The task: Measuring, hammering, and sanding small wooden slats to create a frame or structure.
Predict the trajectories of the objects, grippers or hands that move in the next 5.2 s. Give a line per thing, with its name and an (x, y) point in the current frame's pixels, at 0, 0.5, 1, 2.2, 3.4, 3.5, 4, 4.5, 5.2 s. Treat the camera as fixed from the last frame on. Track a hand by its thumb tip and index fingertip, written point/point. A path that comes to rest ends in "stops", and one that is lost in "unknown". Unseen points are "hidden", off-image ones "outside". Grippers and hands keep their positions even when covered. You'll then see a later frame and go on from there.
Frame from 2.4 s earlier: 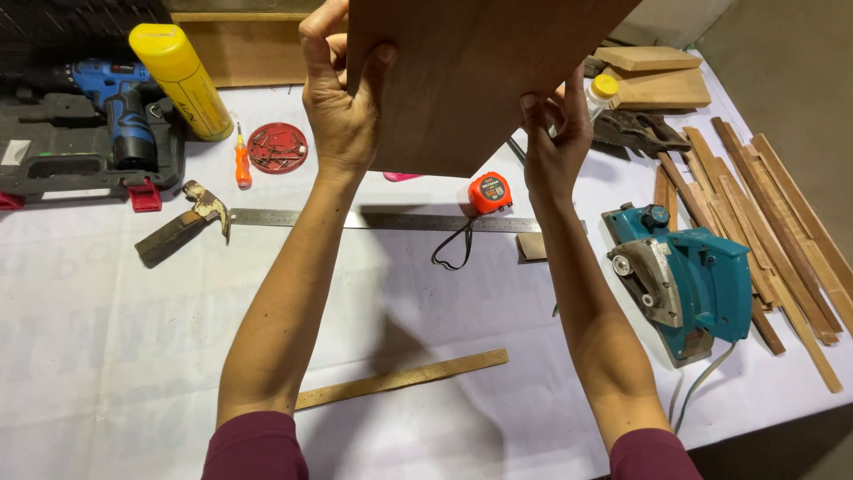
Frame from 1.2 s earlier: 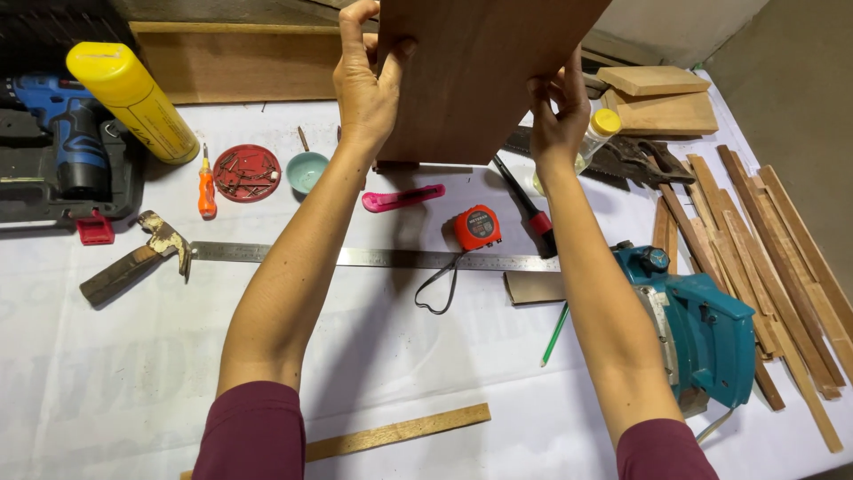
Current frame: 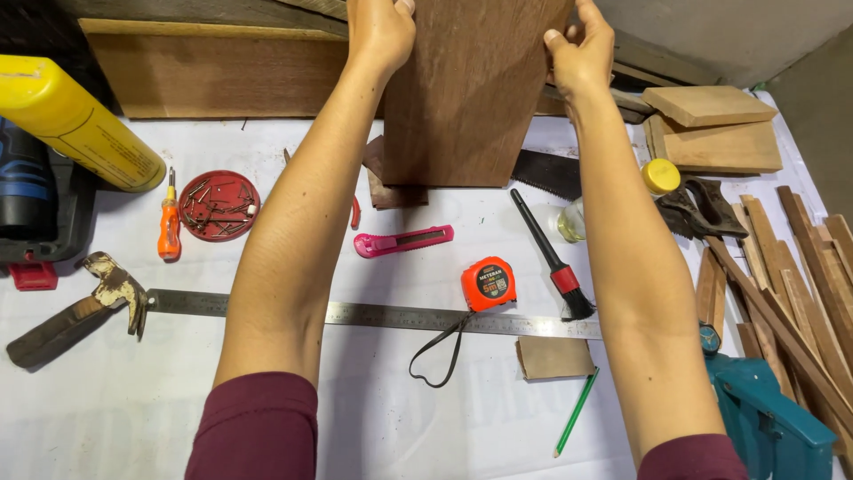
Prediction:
wide dark brown wooden board: (469, 80) (457, 92) (445, 142) stops
folded piece of sandpaper: (554, 357) (554, 357) (554, 357) (531, 348) outside outside (218, 460) (128, 457) (91, 462)
thin light wooden slat: (0, 0) (0, 0) (0, 0) (0, 0) (318, 449) (307, 434) (289, 379) stops
right hand: (548, 33)/outside (507, 62)/(542, 11) (508, 114)/(537, 52) (551, 400)/(544, 386) outside outside outside outside outside

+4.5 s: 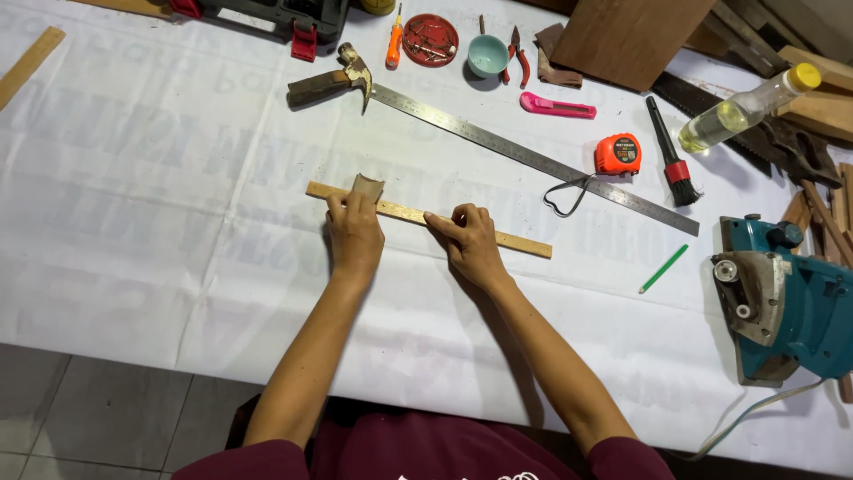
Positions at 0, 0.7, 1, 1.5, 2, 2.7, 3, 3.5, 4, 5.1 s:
folded piece of sandpaper: (367, 191) (336, 188) (344, 187) (365, 195) (343, 190) (339, 185) (360, 181) (366, 184) (405, 189) (398, 172)
thin light wooden slat: (428, 219) (425, 220) (431, 220) (424, 220) (425, 211) (440, 210) (439, 209) (435, 212) (432, 210) (422, 199)
left hand: (384, 214)/(385, 209) (362, 210)/(359, 207) (361, 207)/(356, 205) (363, 214)/(358, 203) (353, 209)/(349, 206) (355, 203)/(352, 200) (367, 202)/(367, 196) (381, 204)/(377, 202) (408, 205)/(397, 191) (410, 192)/(405, 193)
right hand: (445, 234)/(425, 219) (425, 228)/(398, 213) (423, 228)/(398, 209) (406, 227)/(385, 210) (408, 220)/(381, 208) (416, 215)/(395, 201) (418, 216)/(404, 199) (423, 217)/(415, 198) (424, 213)/(421, 198) (407, 214)/(419, 164)

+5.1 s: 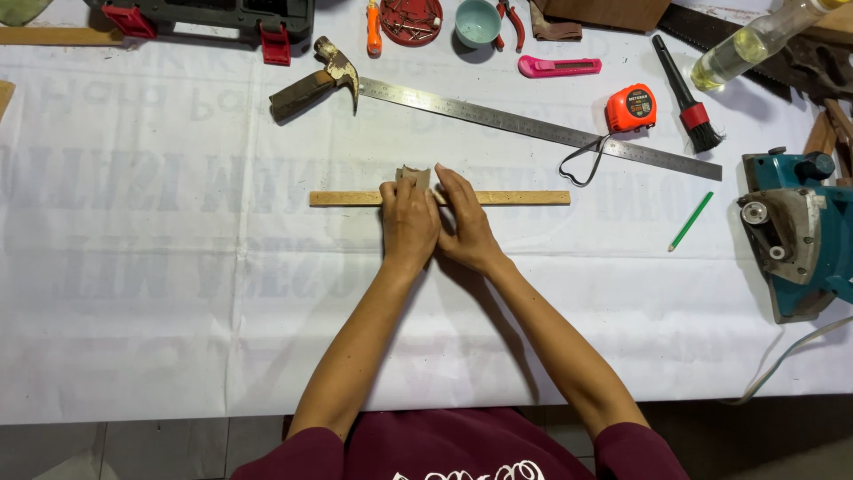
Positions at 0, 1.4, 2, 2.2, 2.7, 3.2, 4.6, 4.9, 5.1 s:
folded piece of sandpaper: (414, 180) (444, 179) (499, 177) (449, 181) (475, 174) (541, 172) (522, 180) (537, 179) (552, 176)
left hand: (429, 198)/(422, 198) (388, 194)/(396, 186) (389, 196)/(397, 187) (391, 197)/(400, 188) (424, 202)/(437, 182) (439, 201)/(451, 183) (448, 202)/(464, 185) (453, 197)/(465, 189) (463, 197)/(487, 182)
right hand: (430, 222)/(437, 170) (435, 216)/(439, 185) (475, 213)/(479, 185) (443, 220)/(447, 191) (468, 211)/(471, 181) (520, 207)/(527, 181) (521, 212)/(523, 188) (529, 207)/(532, 186) (537, 207)/(541, 185)

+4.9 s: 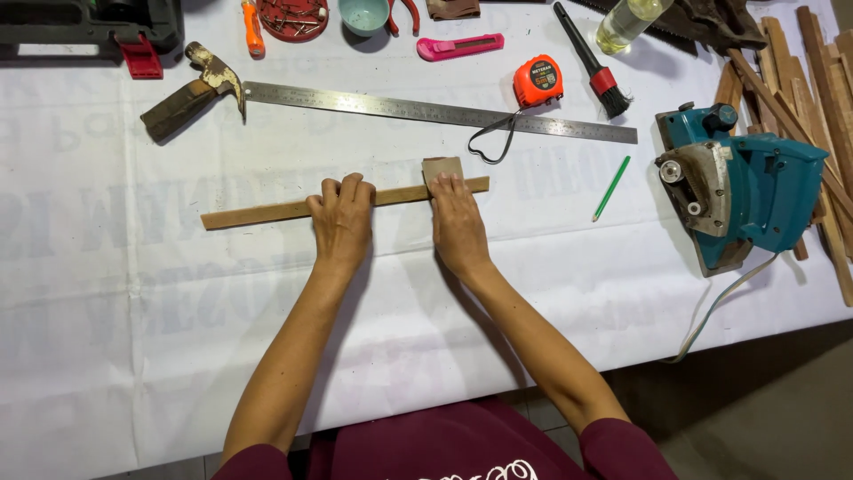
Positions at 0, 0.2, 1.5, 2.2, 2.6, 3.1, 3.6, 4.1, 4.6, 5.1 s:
folded piece of sandpaper: (443, 172) (456, 168) (421, 179) (416, 178) (412, 179) (416, 208) (384, 188) (332, 188) (376, 185) (344, 193)
left hand: (358, 199)/(370, 190) (366, 199)/(389, 181) (399, 205)/(404, 193) (392, 200)/(395, 196) (393, 203)/(393, 189) (394, 216)/(401, 189) (398, 215)/(382, 189) (347, 210)/(337, 192) (377, 212)/(368, 189) (342, 219)/(332, 200)
right hand: (439, 202)/(440, 180) (445, 202)/(447, 178) (420, 213)/(420, 190) (415, 212)/(415, 188) (404, 211)/(404, 189) (441, 213)/(437, 192) (431, 212)/(422, 199) (434, 213)/(412, 199) (406, 210)/(390, 193) (391, 213)/(361, 202)

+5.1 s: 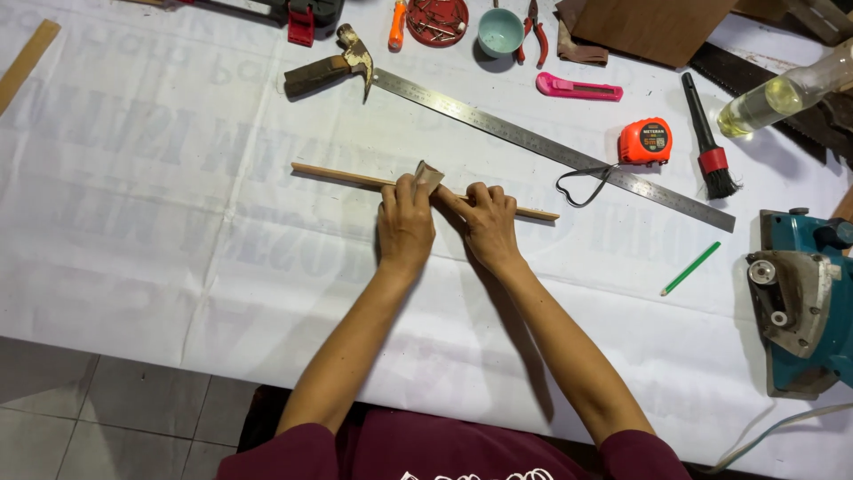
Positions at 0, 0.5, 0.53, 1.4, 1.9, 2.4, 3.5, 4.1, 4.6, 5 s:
folded piece of sandpaper: (426, 179) (370, 164) (372, 165) (359, 164) (343, 159) (308, 157) (299, 164) (302, 170) (332, 171) (366, 173)
thin light wooden slat: (425, 192) (432, 191) (429, 191) (416, 189) (412, 188) (411, 189) (404, 190) (409, 198) (405, 195) (406, 191)
left hand: (418, 202)/(414, 182) (379, 186)/(371, 172) (383, 187)/(374, 173) (357, 184)/(347, 168) (350, 183)/(343, 171) (319, 178)/(311, 165) (310, 187)/(306, 171) (316, 193)/(316, 187) (343, 190)/(340, 180) (368, 197)/(365, 185)
right hand: (462, 210)/(440, 191) (465, 207)/(442, 188) (458, 206)/(439, 187) (406, 197)/(381, 175) (400, 195)/(378, 175) (386, 190)/(357, 169) (366, 198)/(349, 179) (373, 200)/(357, 182) (379, 200)/(369, 178) (384, 198)/(382, 180)

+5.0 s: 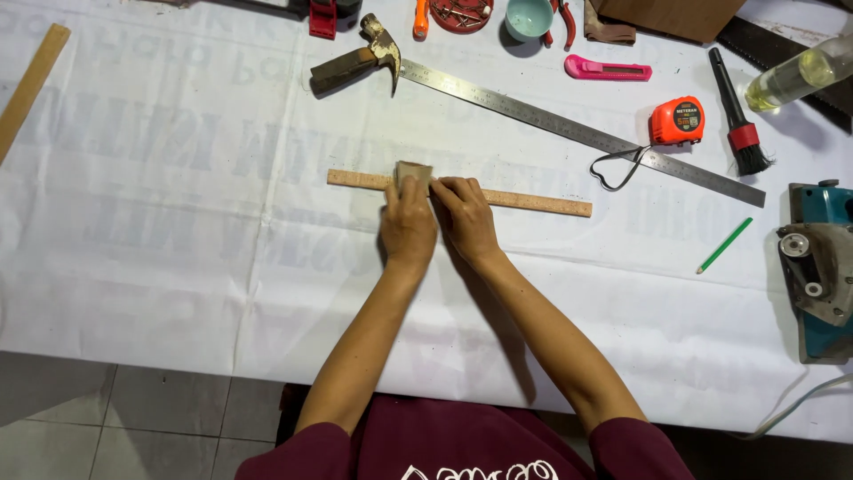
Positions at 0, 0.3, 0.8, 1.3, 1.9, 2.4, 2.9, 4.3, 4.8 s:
folded piece of sandpaper: (413, 176) (391, 173) (412, 192) (433, 175) (409, 171) (428, 174) (467, 178) (508, 183) (541, 185)
left hand: (415, 200)/(411, 189) (408, 195)/(402, 185) (386, 189)/(393, 178) (384, 182)/(388, 178) (388, 189)/(389, 181) (396, 191)/(398, 182) (408, 192)/(413, 181) (457, 196)/(461, 180) (475, 196)/(477, 185)
right hand: (436, 201)/(433, 183) (439, 202)/(435, 179) (388, 235)/(410, 178) (399, 216)/(418, 175) (396, 215)/(397, 178) (419, 210)/(420, 177) (450, 217)/(456, 185) (493, 216)/(501, 187) (517, 219)/(526, 190)

